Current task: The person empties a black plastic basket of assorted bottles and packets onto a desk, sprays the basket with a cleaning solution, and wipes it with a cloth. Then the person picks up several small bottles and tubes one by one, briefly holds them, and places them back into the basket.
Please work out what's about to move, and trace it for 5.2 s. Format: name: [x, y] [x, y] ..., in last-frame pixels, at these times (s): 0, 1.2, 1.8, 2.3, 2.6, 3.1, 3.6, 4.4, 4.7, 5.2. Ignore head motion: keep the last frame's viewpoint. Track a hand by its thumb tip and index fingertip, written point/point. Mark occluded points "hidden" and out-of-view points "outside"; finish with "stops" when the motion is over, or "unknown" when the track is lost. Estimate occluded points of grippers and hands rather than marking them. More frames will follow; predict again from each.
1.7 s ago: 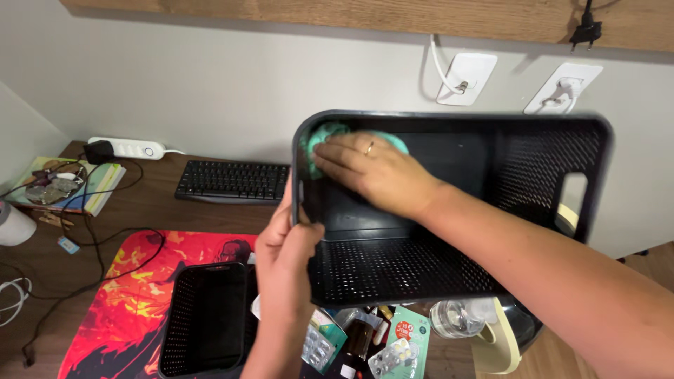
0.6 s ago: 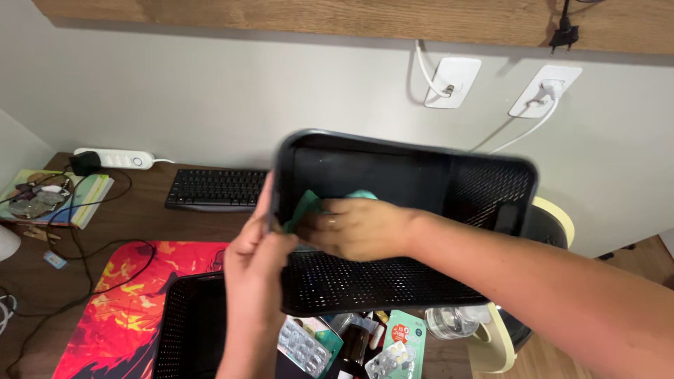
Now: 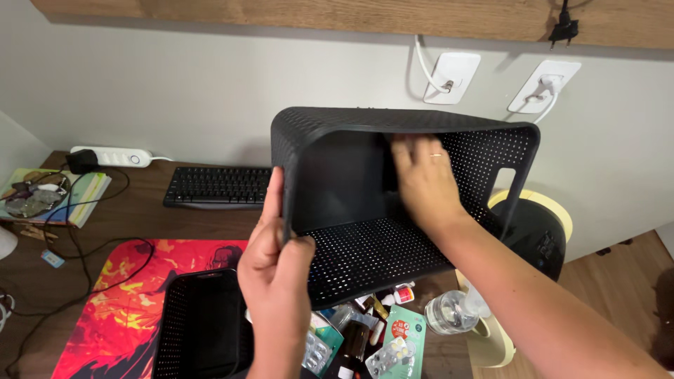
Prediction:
large black plastic basket: [400, 205] [348, 206] [322, 195] [331, 130] [386, 201] [306, 174] [94, 249] [131, 273] stops
small black plastic basket: [202, 326] [202, 326] [202, 326] [202, 326] [202, 326] [202, 326] [202, 326] [192, 322] [221, 289] [340, 178]
mint green cloth: hidden [355, 182] [422, 153] [499, 199] [506, 176] [443, 188] [357, 275] [404, 358] [430, 363] [430, 363]
left hand: [304, 237]/[305, 247] [288, 229]/[274, 197] [234, 236]/[210, 188] [308, 254]/[287, 268] [388, 300]/[383, 293] [216, 209]/[206, 190] [50, 311]/[60, 322] [215, 366]/[198, 375] [172, 360]/[146, 356] [282, 202]/[285, 205]
right hand: [410, 167]/[398, 132] [375, 219]/[344, 189] [470, 176]/[419, 151] [505, 198]/[488, 183] [481, 153]/[466, 141] [456, 183]/[437, 167] [424, 300]/[419, 258] [428, 359]/[424, 335] [467, 340]/[490, 325] [445, 297]/[451, 270]

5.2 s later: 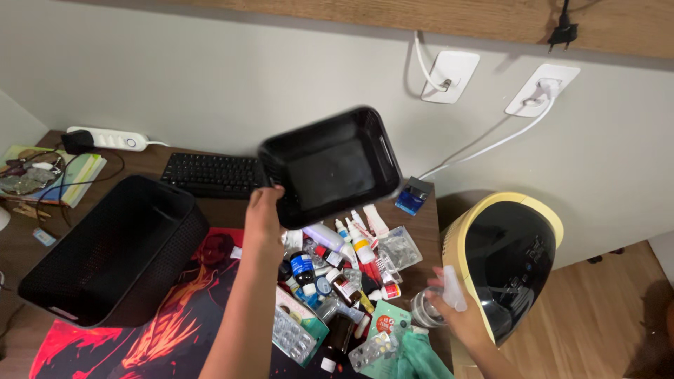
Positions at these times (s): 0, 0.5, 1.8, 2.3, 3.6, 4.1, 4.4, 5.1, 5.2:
small black plastic basket: [331, 168] [352, 203] [351, 207] [347, 195] [363, 205] [360, 196] [328, 193] [337, 197] [343, 198]
mint green cloth: [419, 358] [419, 358] [419, 358] [419, 358] [365, 185] [321, 203] [346, 186] [354, 196] [323, 207]
clear trigger spray bottle: [436, 303] [454, 323] [469, 360] [431, 285] [418, 297] stops
left hand: [274, 189]/[277, 192] [294, 192]/[298, 181] [303, 212]/[283, 181] [299, 197]/[281, 172] [316, 216]/[288, 178] [311, 200]/[289, 162] [285, 203]/[263, 160] [299, 214]/[265, 168] [305, 211]/[271, 168]
right hand: [431, 296]/[439, 271] [470, 298]/[463, 267] [492, 309]/[476, 285] [438, 267]/[441, 256] [346, 223]/[359, 182] [326, 223]/[315, 216] [342, 210]/[326, 200] [341, 220]/[348, 202] [315, 228]/[318, 222]

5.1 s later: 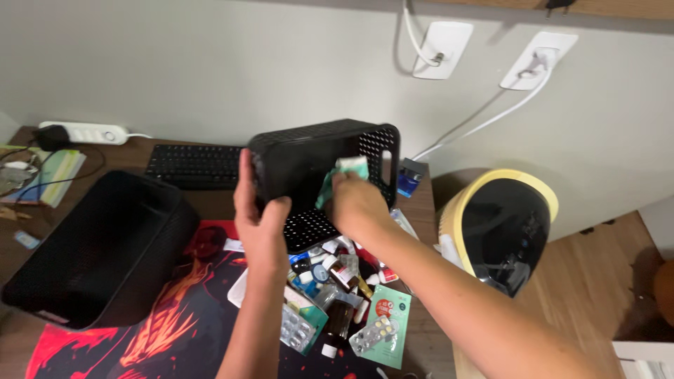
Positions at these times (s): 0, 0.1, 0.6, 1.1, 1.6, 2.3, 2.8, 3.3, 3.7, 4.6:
small black plastic basket: [324, 181] [331, 182] [344, 191] [327, 177] [325, 179] [334, 205] [310, 205] [330, 213] [336, 220] [340, 184]
mint green cloth: [342, 179] [310, 193] [291, 158] [324, 185] [283, 235] [301, 165] [388, 104] [307, 142] [368, 140] [295, 248]
left hand: [285, 202]/[246, 155] [292, 198]/[253, 154] [295, 199]/[264, 154] [293, 209]/[249, 146] [290, 198]/[246, 155] [297, 213]/[247, 163] [275, 220]/[225, 161] [294, 234]/[247, 169] [273, 232]/[243, 183] [290, 204]/[256, 170]
right hand: [331, 205]/[337, 186] [305, 215]/[308, 209] [305, 188]/[291, 168] [340, 189]/[345, 175] [302, 245]/[297, 230] [337, 163]/[323, 153] [393, 92]/[379, 113] [344, 150]/[333, 150] [398, 157]/[384, 140] [306, 236]/[297, 230]

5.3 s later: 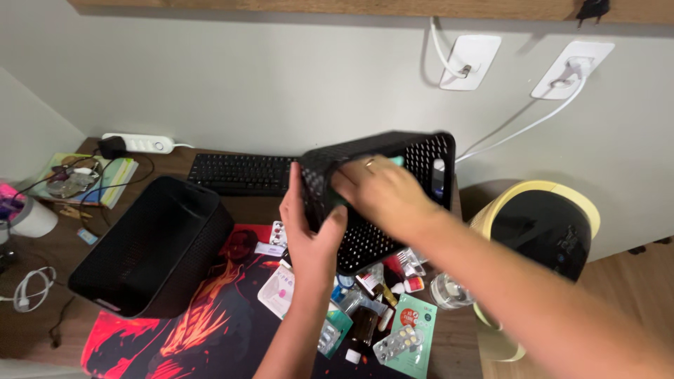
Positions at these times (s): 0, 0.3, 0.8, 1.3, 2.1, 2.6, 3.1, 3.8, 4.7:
small black plastic basket: [377, 198] [365, 186] [347, 176] [372, 203] [351, 198] [275, 215] [227, 296] [227, 285] [227, 285]
mint green cloth: [379, 168] [384, 169] [373, 269] [348, 171] [422, 179] [307, 293] [403, 312] [399, 281] [399, 262]
lavender spray can with white cap: hidden hidden hidden hidden hidden [342, 228] [342, 228] [342, 228] [340, 210]
left hand: [333, 209]/[288, 167] [343, 210]/[288, 154] [313, 200]/[262, 154] [339, 212]/[289, 152] [318, 207]/[276, 184] [234, 247]/[217, 243] [201, 333]/[206, 325] [167, 313]/[160, 306] [354, 232]/[362, 212]
right hand: [352, 192]/[346, 179] [386, 195]/[379, 182] [377, 269]/[355, 263] [371, 157]/[325, 139] [412, 178]/[413, 177] [345, 300]/[343, 300] [399, 323]/[399, 322] [430, 309]/[436, 290] [434, 330]/[439, 306]

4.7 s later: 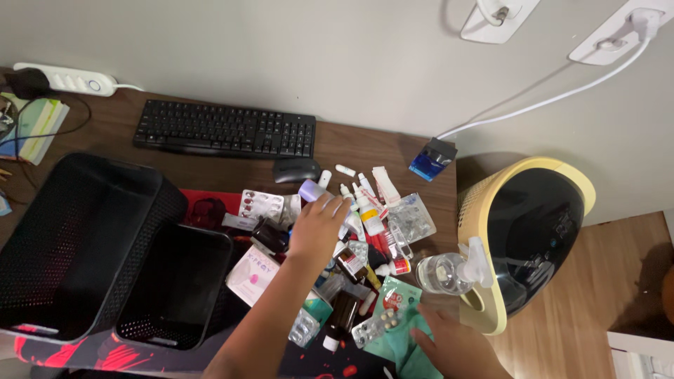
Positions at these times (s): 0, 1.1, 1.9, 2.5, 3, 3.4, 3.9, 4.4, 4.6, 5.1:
lavender spray can with white cap: [318, 196] [398, 224] [390, 237] [388, 252] [387, 258] [389, 255] [379, 150] [375, 126] stops
left hand: [333, 222]/[344, 199] [351, 190]/[375, 192] [361, 194]/[367, 180] [377, 201]/[381, 179] [381, 205]/[386, 180] [382, 204]/[384, 178] [389, 140]/[388, 119] [383, 131]/[377, 104] [366, 155]/[348, 139] [351, 215]/[345, 200]
right hand: [416, 336]/[422, 307] [424, 238]/[384, 244] [389, 281]/[421, 227] [402, 304]/[382, 266] [402, 313]/[378, 276] [398, 307]/[387, 264] [391, 311]/[400, 272] [370, 317]/[366, 291] [374, 314]/[369, 290] [378, 306]/[370, 289]

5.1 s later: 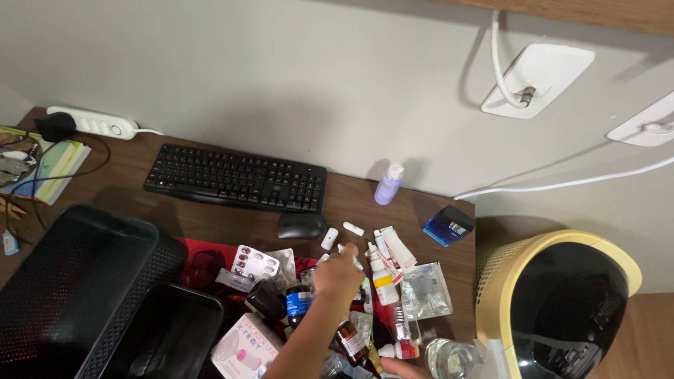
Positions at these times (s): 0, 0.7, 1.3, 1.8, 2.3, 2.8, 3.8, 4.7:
small white dropper bottle: [351, 259] [401, 361] outside outside outside [125, 330] [152, 300] [152, 300]
small dark bottle with red cap: [344, 289] [344, 289] [344, 289] [344, 289] [344, 289] [344, 289] [344, 289] [373, 346]
left hand: [360, 271]/[353, 253] outside/[390, 340] outside outside/[416, 374] outside/[403, 346] [145, 316]/[140, 303] [246, 296]/[242, 291] [335, 364]/[355, 329]
right hand: [386, 374]/[379, 351] outside/[406, 313] outside/[431, 329] outside/[419, 325] outside/[390, 355] [420, 338]/[395, 315] [392, 336]/[383, 321] [421, 361]/[388, 337]

